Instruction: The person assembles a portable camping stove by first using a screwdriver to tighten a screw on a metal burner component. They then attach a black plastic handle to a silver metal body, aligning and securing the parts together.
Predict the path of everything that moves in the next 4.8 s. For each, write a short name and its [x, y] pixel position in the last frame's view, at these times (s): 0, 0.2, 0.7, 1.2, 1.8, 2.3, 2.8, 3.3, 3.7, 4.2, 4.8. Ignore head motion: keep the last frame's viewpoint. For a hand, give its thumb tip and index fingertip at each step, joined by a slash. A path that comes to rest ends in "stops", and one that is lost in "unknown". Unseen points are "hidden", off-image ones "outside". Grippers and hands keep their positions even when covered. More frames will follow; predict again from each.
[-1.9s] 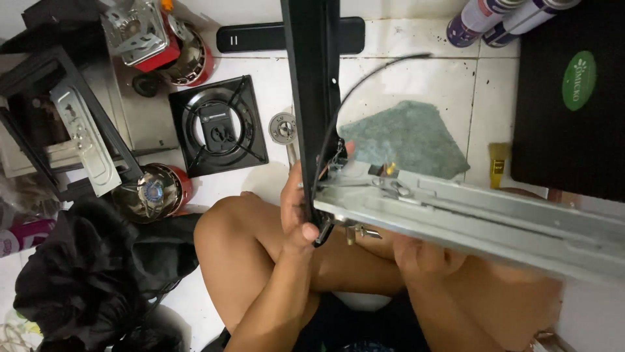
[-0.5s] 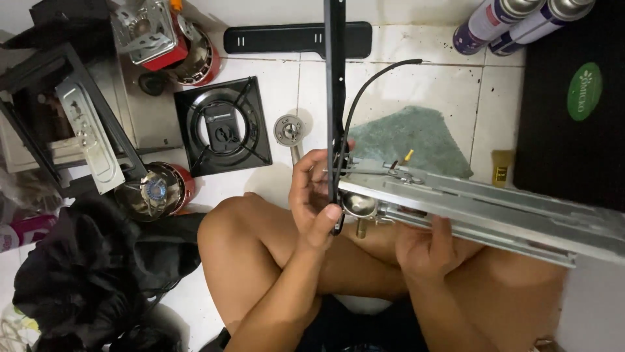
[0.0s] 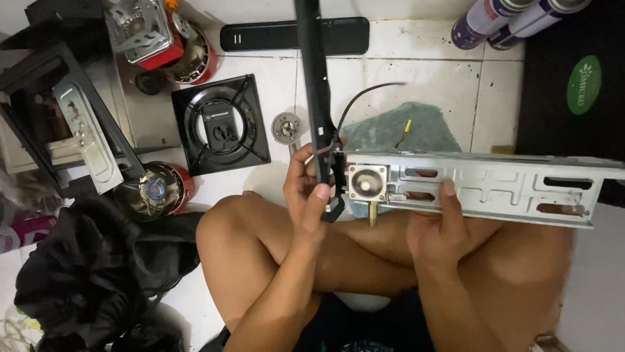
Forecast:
black OMICKO stove panel with wire: [316, 90] [302, 90] [295, 90] [306, 91] [364, 99] [374, 99] [374, 100] [380, 102] [382, 104] [382, 102] [376, 102]
silver metal bracket with gas valve: [471, 188] [471, 185] [428, 152] [405, 138] [410, 134] stops
left hand: [322, 188]/[319, 145] [328, 194]/[323, 144] [319, 209]/[310, 133] [301, 215]/[334, 153] [341, 200]/[356, 144] [354, 204]/[362, 148] [349, 201]/[362, 150] [356, 198]/[379, 157] [357, 202]/[373, 159] [359, 202]/[372, 163] [350, 195]/[378, 168]
right hand: [451, 188]/[469, 163] [447, 187]/[461, 162] [424, 157]/[424, 147] [396, 150]/[407, 149] [364, 173]/[374, 150] [369, 165]/[370, 153] [368, 165]/[372, 149] [362, 170]/[381, 145] [368, 170]/[380, 153] [369, 164]/[379, 152] [364, 175]/[385, 149]

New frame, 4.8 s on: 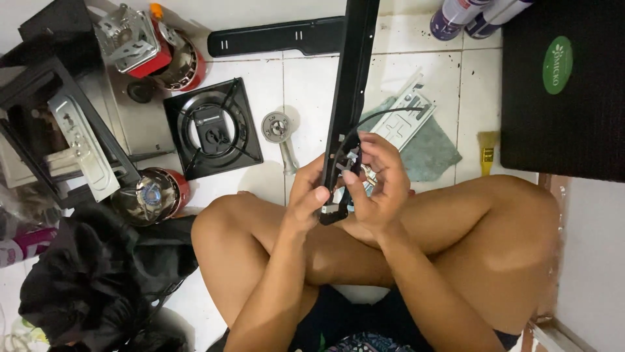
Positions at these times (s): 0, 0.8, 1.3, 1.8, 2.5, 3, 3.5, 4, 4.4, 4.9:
black OMICKO stove panel with wire: [351, 96] [355, 97] [352, 97] [355, 97] [353, 98] [260, 126] [270, 104] [275, 107] [271, 118] [267, 131]
left hand: [329, 190]/[358, 162] [340, 197]/[356, 166] [336, 196]/[354, 161] [337, 198]/[359, 155] [346, 201]/[354, 142] [355, 150]/[294, 127] [345, 150]/[309, 125] [337, 156]/[325, 134] [341, 160]/[332, 132] [306, 151]/[329, 142]
right hand: [345, 170]/[364, 143] [350, 161]/[370, 144] [348, 161]/[369, 145] [347, 163]/[369, 145] [352, 161]/[370, 145] [349, 170]/[355, 144] [381, 149]/[376, 137] [399, 145]/[387, 139] stops

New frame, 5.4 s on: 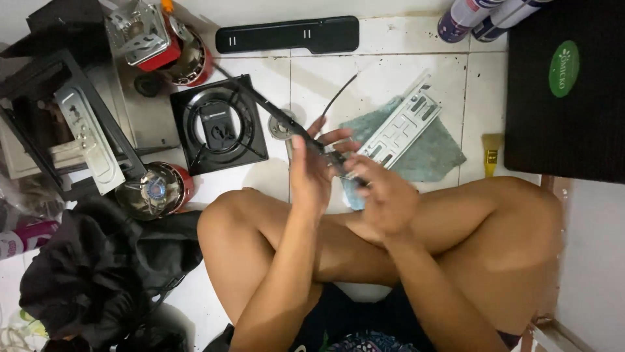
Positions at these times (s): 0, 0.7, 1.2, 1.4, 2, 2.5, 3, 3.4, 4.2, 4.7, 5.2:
black OMICKO stove panel with wire: [285, 119] [332, 106] [341, 104] [340, 105] [340, 106] [337, 106] [338, 106] [340, 104] [341, 105] [347, 105] [346, 104]
left hand: [290, 134]/[323, 116] [311, 150]/[356, 127] [319, 148]/[335, 152] [326, 145]/[335, 153] [327, 147]/[339, 165] [324, 144]/[336, 156] [321, 138]/[358, 142] [333, 137]/[344, 147] [331, 132]/[346, 161] [339, 132]/[357, 152] [327, 135]/[352, 147]
right hand: [365, 188]/[355, 173] [341, 188]/[352, 170] [338, 175]/[335, 172] [339, 171]/[333, 171] [338, 173]/[336, 173] [340, 176]/[336, 170] [353, 171]/[353, 160] [351, 171]/[345, 162] [352, 164]/[343, 156] [347, 166]/[341, 157] [347, 169]/[340, 159]

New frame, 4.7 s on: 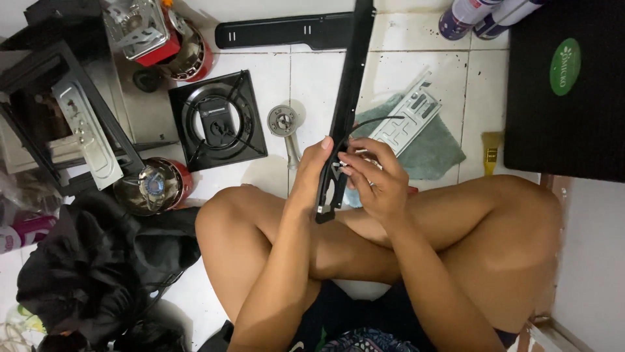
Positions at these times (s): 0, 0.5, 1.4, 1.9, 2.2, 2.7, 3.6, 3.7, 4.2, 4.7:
black OMICKO stove panel with wire: [347, 101] [346, 101] [276, 107] [302, 107] [299, 109] [299, 110] [264, 102] [274, 107] [313, 106] [297, 108]
left hand: [339, 128]/[357, 148] [327, 131]/[351, 144] [300, 138]/[304, 111] [331, 149]/[323, 118] [331, 150]/[317, 118] [327, 141]/[324, 117] [293, 138]/[300, 118] [296, 139]/[307, 118] [320, 137]/[336, 120] [293, 151]/[333, 132]
right hand: [346, 163]/[341, 153] [347, 165]/[340, 155] [371, 180]/[362, 153] [444, 135]/[412, 144] [435, 143]/[407, 145] [428, 145]/[399, 141] [447, 128]/[444, 130] [433, 123]/[426, 125] [354, 196]/[363, 177] [308, 227]/[316, 194]

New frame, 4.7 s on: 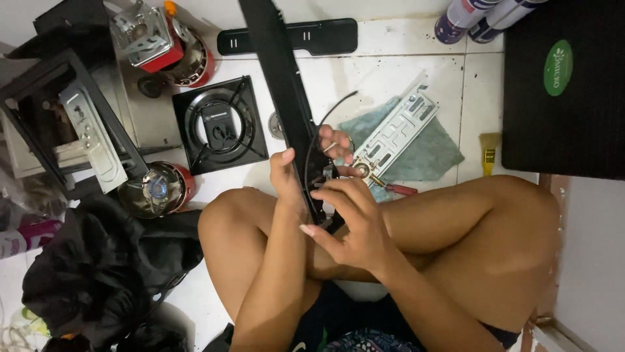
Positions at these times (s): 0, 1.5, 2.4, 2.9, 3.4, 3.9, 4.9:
black OMICKO stove panel with wire: [293, 110] [325, 127] [295, 106] [294, 106] [293, 108] [285, 108] [280, 121]
left hand: [289, 152]/[329, 133] [313, 157]/[298, 97] [309, 146]/[264, 96] [316, 148]/[269, 99] [327, 151]/[275, 104] [320, 145]/[272, 104] [307, 148]/[296, 118]
right hand: [304, 226]/[312, 193] [392, 147]/[399, 149] [303, 201]/[318, 181] [321, 194]/[322, 178] [328, 192]/[328, 180] [322, 184]/[323, 182] [323, 179]/[319, 180]

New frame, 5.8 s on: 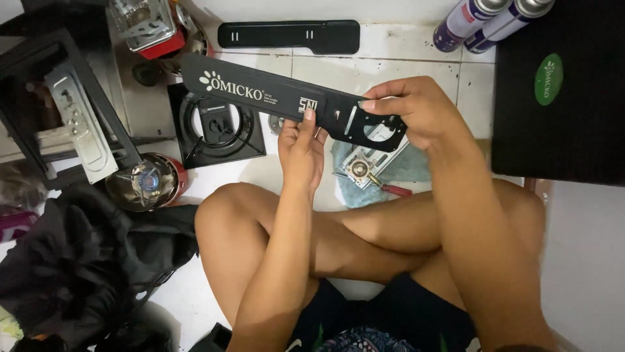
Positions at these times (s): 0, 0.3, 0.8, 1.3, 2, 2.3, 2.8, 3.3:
black OMICKO stove panel with wire: [293, 102] [293, 99] [289, 98] [289, 98] [287, 104] [285, 118] [293, 119] [299, 112]
left hand: [310, 114]/[307, 104] [312, 113]/[304, 97] [307, 114]/[295, 90] [307, 113]/[298, 88] [307, 112]/[308, 107] [310, 121]/[310, 119] [316, 141]/[298, 123] [318, 145]/[308, 117]
right hand: [367, 109]/[369, 98] [365, 106]/[365, 100] [365, 111]/[364, 101] [365, 114]/[365, 104] [360, 123]/[360, 112] [341, 158]/[335, 151] [332, 172]/[329, 164] [332, 171]/[330, 165]

